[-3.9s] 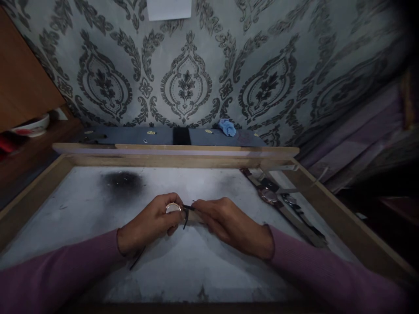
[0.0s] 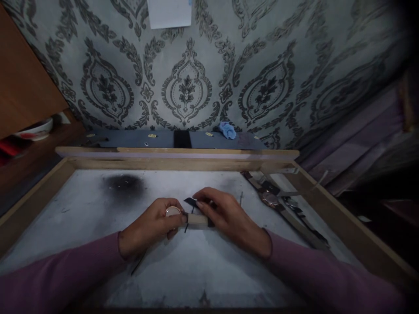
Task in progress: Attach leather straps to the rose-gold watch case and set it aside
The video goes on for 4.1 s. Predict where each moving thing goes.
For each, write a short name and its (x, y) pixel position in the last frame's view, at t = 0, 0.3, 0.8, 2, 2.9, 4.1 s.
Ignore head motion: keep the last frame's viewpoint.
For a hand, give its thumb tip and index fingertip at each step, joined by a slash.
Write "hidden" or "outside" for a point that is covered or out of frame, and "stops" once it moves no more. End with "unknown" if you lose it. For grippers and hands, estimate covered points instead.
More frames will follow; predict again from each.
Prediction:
small metal pin tool: (241, 199) (241, 199) hidden (231, 200) (215, 203) (191, 217)
right hand: (197, 206)/(193, 206) (205, 209)/(203, 210) (218, 199)/(220, 199) (224, 198)/(223, 193) (208, 205)/(212, 208) (200, 219)/(193, 225)

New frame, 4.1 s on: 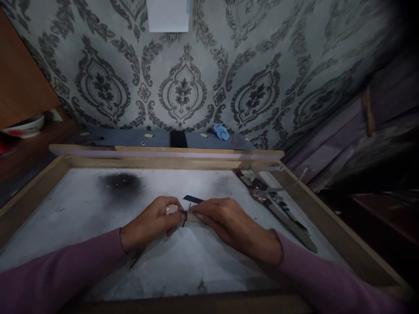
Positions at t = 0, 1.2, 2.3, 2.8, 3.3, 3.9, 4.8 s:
right hand: (198, 214)/(191, 220) (196, 214)/(190, 221) (194, 212)/(195, 221) (193, 214)/(195, 224) (196, 216)/(200, 229) (197, 216)/(202, 229) (197, 216)/(192, 223)

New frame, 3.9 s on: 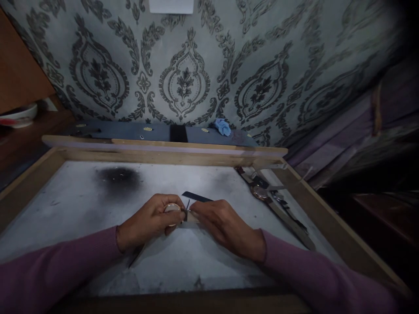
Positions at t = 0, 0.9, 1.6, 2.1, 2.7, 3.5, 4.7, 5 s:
right hand: (196, 213)/(201, 226) (196, 213)/(191, 220) (197, 213)/(197, 224) (199, 215)/(201, 227) (196, 213)/(201, 228) stops

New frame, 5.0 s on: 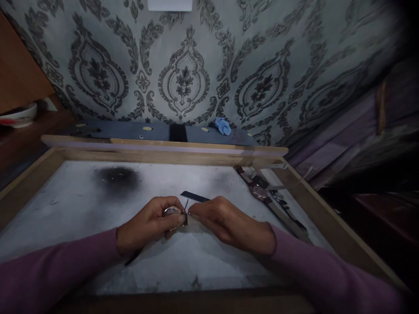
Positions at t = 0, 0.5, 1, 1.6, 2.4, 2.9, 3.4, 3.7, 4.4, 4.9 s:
left hand: (191, 215)/(183, 219) (190, 219)/(183, 223) (192, 219)/(183, 222) (194, 219)/(183, 223) (192, 219)/(183, 223) (193, 216)/(182, 220) (190, 221)/(183, 220) (190, 222)/(182, 220) (193, 226)/(180, 226) (191, 227)/(180, 226)
right hand: (194, 217)/(200, 231) (196, 217)/(200, 231) (195, 218)/(201, 233) (193, 218)/(201, 233) (197, 218)/(201, 231) (195, 217)/(196, 230) (196, 216)/(193, 227) (197, 215)/(197, 226) (196, 212)/(194, 223) (195, 209)/(192, 217)

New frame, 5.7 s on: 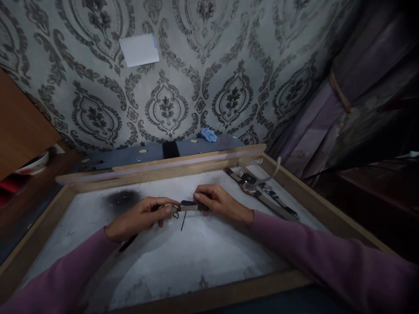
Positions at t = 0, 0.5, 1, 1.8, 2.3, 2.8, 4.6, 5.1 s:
rose-gold watch with leather straps: (169, 208) (163, 224) (162, 224) (164, 224) (164, 221) (167, 220) hidden (236, 195)
small metal pin tool: (196, 197) (197, 205) (194, 210) (192, 215) (194, 209) (196, 211) (280, 172) (292, 189)
left hand: (176, 209)/(182, 208) (158, 234)/(165, 214) (164, 228)/(164, 223) (169, 237)/(172, 221) (165, 237)/(172, 218) (153, 229)/(164, 209) unknown
right hand: (192, 195)/(198, 206) (196, 205)/(202, 214) (194, 212)/(196, 217) (186, 232)/(181, 219) (195, 222)/(185, 217) (197, 220)/(189, 213) (270, 176)/(271, 164) (283, 190)/(280, 191)

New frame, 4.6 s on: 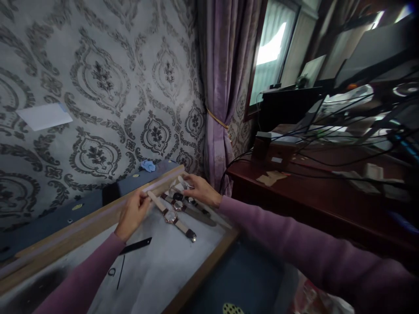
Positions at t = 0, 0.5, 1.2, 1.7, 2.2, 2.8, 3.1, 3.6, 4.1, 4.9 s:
small metal pin tool: (188, 186) (196, 196) (211, 207) (146, 241) (132, 229) hidden hidden hidden hidden hidden
right hand: (182, 192)/(183, 182) (191, 200)/(191, 200) (204, 213)/(204, 212) (151, 242)/(148, 246) (133, 233)/(129, 233) (181, 227)/(181, 223) (180, 236)/(184, 228) (181, 238)/(184, 229) (190, 227)/(193, 222) (188, 206)/(192, 194)

